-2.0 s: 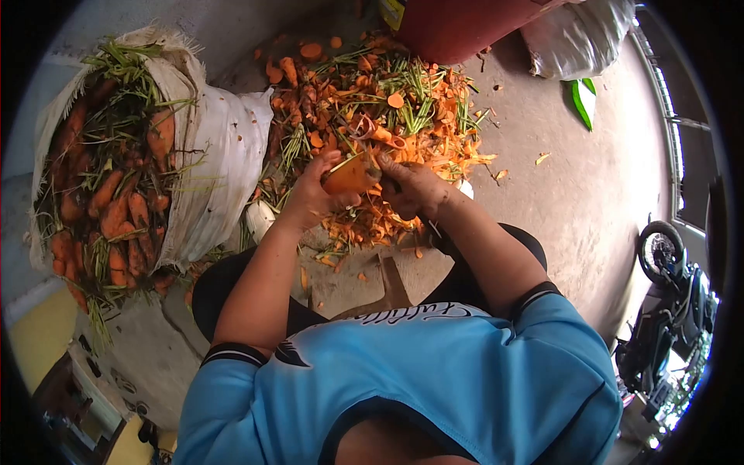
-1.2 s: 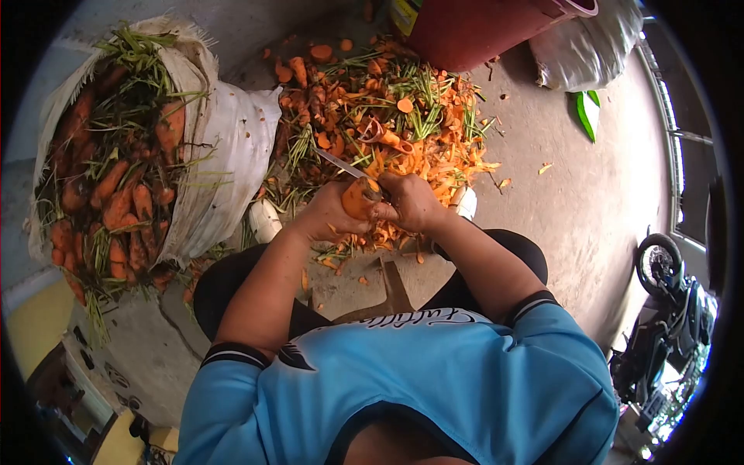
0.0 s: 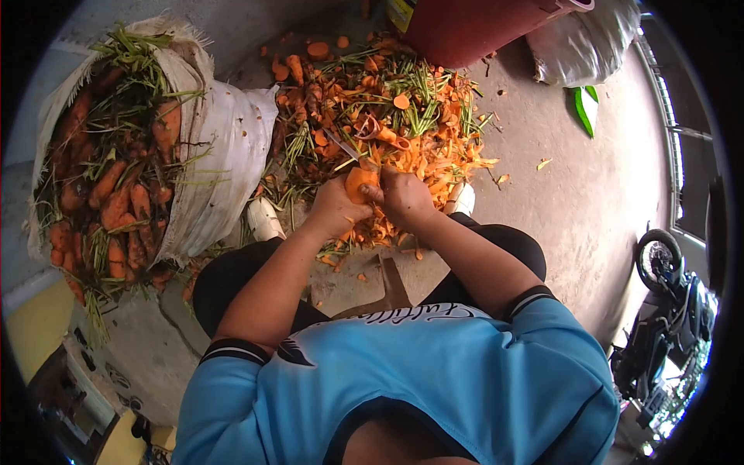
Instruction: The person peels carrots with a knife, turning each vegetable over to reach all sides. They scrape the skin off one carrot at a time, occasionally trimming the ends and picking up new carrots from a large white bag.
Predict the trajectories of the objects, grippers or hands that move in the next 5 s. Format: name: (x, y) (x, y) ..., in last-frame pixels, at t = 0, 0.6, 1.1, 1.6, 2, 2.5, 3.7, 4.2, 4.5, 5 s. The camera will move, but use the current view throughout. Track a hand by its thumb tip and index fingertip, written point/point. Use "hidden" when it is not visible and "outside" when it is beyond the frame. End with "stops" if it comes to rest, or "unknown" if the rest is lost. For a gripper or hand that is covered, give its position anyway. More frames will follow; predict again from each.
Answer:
peeled carrot: (362, 185) (351, 189) (357, 185) (350, 197) (355, 188) (353, 167) hidden hidden hidden hidden
black-handled knife: (355, 155) (400, 188) (364, 163) (360, 169) (372, 162) (384, 165) (416, 172) (411, 173) (407, 167) (407, 162)
left hand: (370, 208)/(366, 183) (368, 199)/(363, 172) (378, 206)/(375, 179) (378, 194)/(363, 184) (362, 187)/(367, 184) (361, 186)/(338, 159) (276, 162)/(269, 141) (167, 72)/(148, 78) (169, 80)/(150, 77) (162, 89)/(147, 85)
right hand: (363, 186)/(385, 184) (386, 139)/(388, 167) (361, 188)/(384, 180) (355, 181)/(372, 192) (374, 154)/(371, 189) (385, 151)/(399, 189) (412, 158)/(408, 173) (405, 159)/(403, 173) stops

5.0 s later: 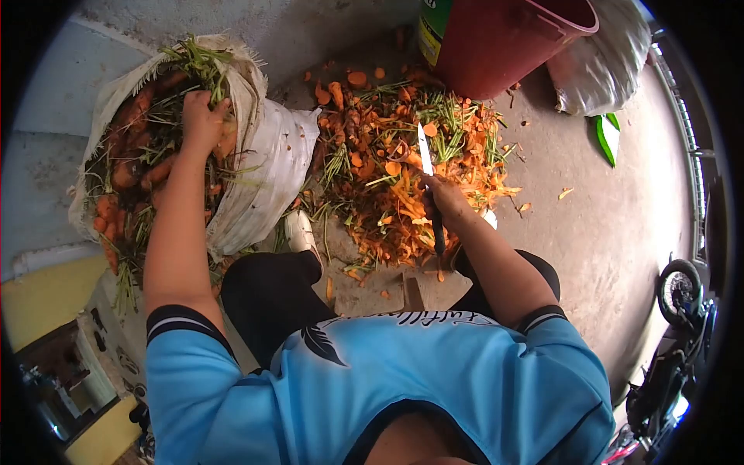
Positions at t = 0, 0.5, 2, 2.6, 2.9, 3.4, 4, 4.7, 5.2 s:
black-handled knife: (429, 180) (428, 178) (456, 148) (386, 188) (377, 191) (369, 185) (372, 194) (370, 188) (382, 186)
large carrot with green stem: (226, 134) (240, 104) (390, 181) (355, 183) (353, 188) (348, 190) (349, 189) (348, 182) (359, 191)
left hand: (225, 97)/(212, 92) (226, 75)/(225, 69) (377, 212)/(365, 167) (367, 199)/(362, 187) (367, 200)/(361, 194) (357, 203)/(351, 194) (356, 198)/(354, 196) (358, 195)/(348, 189) (370, 204)/(366, 195)
right hand: (425, 178)/(422, 187) (419, 175)/(421, 184) (443, 156)/(443, 156) (393, 197)/(397, 194) (389, 195)/(403, 206) (377, 190)/(385, 186) (382, 201)/(392, 201) (379, 195)/(388, 201) (390, 190)/(398, 197)

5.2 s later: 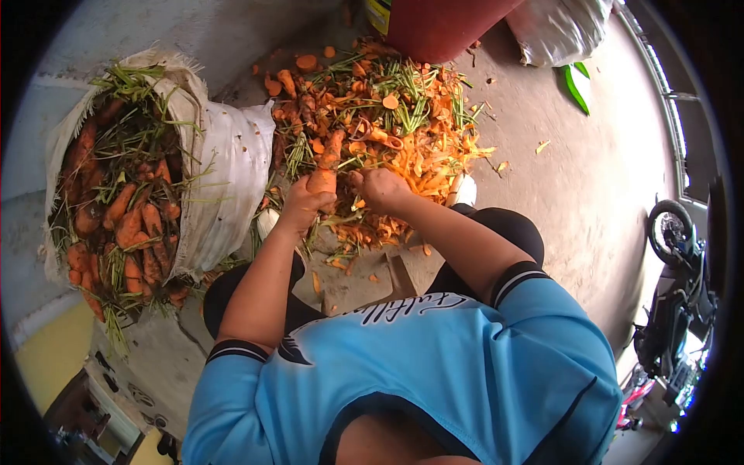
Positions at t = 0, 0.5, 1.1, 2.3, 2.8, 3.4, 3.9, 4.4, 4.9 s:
black-handled knife: (346, 172) (362, 147) (343, 172) (344, 149) (340, 178) (382, 173) (391, 178) stops
large carrot with green stem: (322, 183) (326, 172) (326, 177) (341, 190) (322, 183) (293, 173) (308, 166) (311, 165) (323, 181)
pinkish-orange Y-shaped peeler: (375, 134) (375, 134) (375, 134) (375, 134) (375, 134) (375, 134) (375, 134) (381, 123) (377, 117)
left hand: (336, 195)/(331, 185) (334, 196)/(330, 155) (343, 191)/(337, 172) (352, 210)/(349, 189) (342, 197)/(328, 176) (287, 154)/(285, 152) (291, 157)/(302, 160) (298, 157)/(308, 150) (307, 166)/(325, 163)
right hand: (355, 175)/(366, 181) (371, 152)/(376, 161) (357, 178)/(367, 178) (353, 163)/(358, 159) (353, 181)/(370, 195) (391, 154)/(403, 150) (389, 138)/(389, 135) (403, 127)/(399, 121) (418, 119)/(409, 109)

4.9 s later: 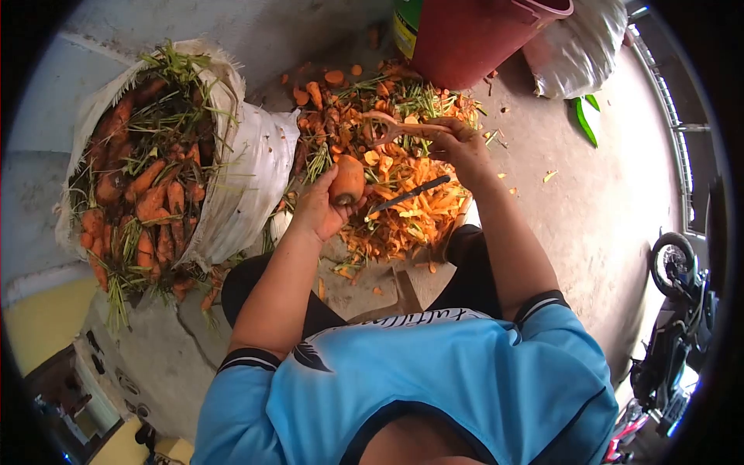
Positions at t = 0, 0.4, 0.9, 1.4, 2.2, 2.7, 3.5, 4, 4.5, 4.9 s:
large carrot with green stem: (346, 181) (352, 183) (363, 198) (364, 200) (364, 204) stops
pinkish-orange Y-shaped peeler: (401, 128) (370, 153) (391, 171) (406, 156) (408, 155) (395, 165) (407, 160) (406, 156) (374, 195) (380, 183)
left hand: (335, 165)/(349, 165) (337, 159)/(357, 165) (352, 174)/(368, 183) (357, 181)/(372, 189) (360, 186)/(374, 192) (356, 183)/(373, 190) (360, 185)/(374, 193) (360, 184)/(375, 189) stops
right hand: (436, 133)/(429, 125) (388, 161)/(381, 153) (393, 149)/(407, 158) (411, 141)/(422, 148) (416, 138)/(426, 142) (402, 143)/(411, 150) (410, 149)/(420, 155) (410, 141)/(421, 148) (380, 169)/(389, 170) (385, 160)/(392, 163)

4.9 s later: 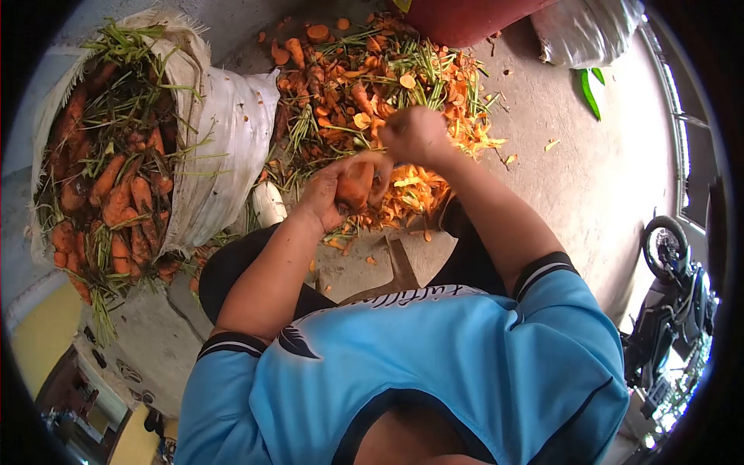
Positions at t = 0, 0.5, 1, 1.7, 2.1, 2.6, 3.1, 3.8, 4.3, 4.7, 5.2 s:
pinkish-orange Y-shaped peeler: (377, 158) (367, 170) (368, 166) (391, 136) (391, 136) (369, 171) (370, 172) (371, 166) (372, 169) (370, 172) (389, 143)
right hand: (383, 131)/(391, 133) (373, 146)/(384, 146) (373, 140)/(385, 144) (402, 116)/(412, 124) (401, 116)/(412, 127) (376, 142)/(387, 144) (375, 146)/(384, 147) (375, 139)/(391, 145) (374, 147)/(385, 144) (375, 144)/(384, 148) (398, 130)/(412, 136)

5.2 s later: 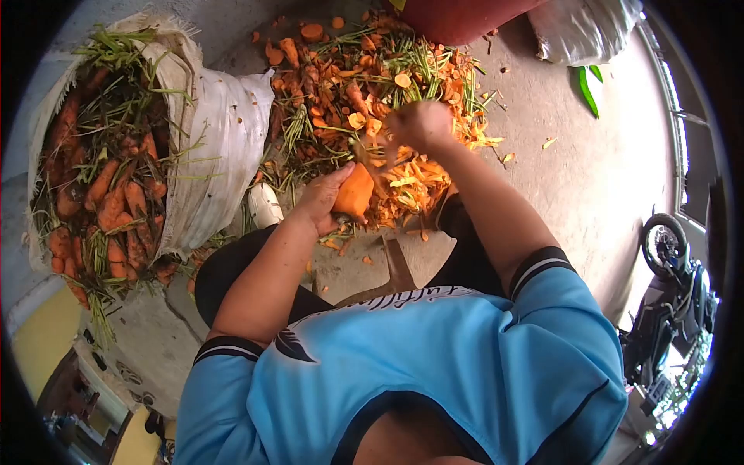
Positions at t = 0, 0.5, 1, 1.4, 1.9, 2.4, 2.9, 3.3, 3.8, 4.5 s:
black-handled knife: (401, 160) (401, 160) (401, 160) (401, 160) (401, 160) (401, 160) (398, 161) (396, 160) (356, 151) (343, 161)
large carrot with green stem: (353, 191) (350, 187) (351, 188) (349, 194) (357, 192) (357, 196) (352, 170) (345, 166) (338, 179) (339, 181)
pinkish-orange Y-shaped peeler: (382, 144) (402, 123) (377, 147) (387, 139) (374, 166) (373, 167) (403, 106) stops
left hand: (352, 165)/(369, 171) (348, 163)/(364, 170) (348, 163)/(364, 171) (347, 161)/(364, 172) (346, 159)/(369, 172) (347, 157)/(366, 172) (371, 191)/(366, 153) (362, 168)/(352, 147) (325, 149)/(339, 151) (328, 145)/(338, 150)
right hand: (391, 130)/(406, 136) (408, 105)/(418, 112) (387, 123)/(396, 130) (397, 110)/(408, 119) (375, 140)/(388, 143) (372, 140)/(388, 142) (413, 159)/(413, 156) (411, 164)/(411, 160) (361, 183)/(384, 164) (343, 197)/(365, 174)

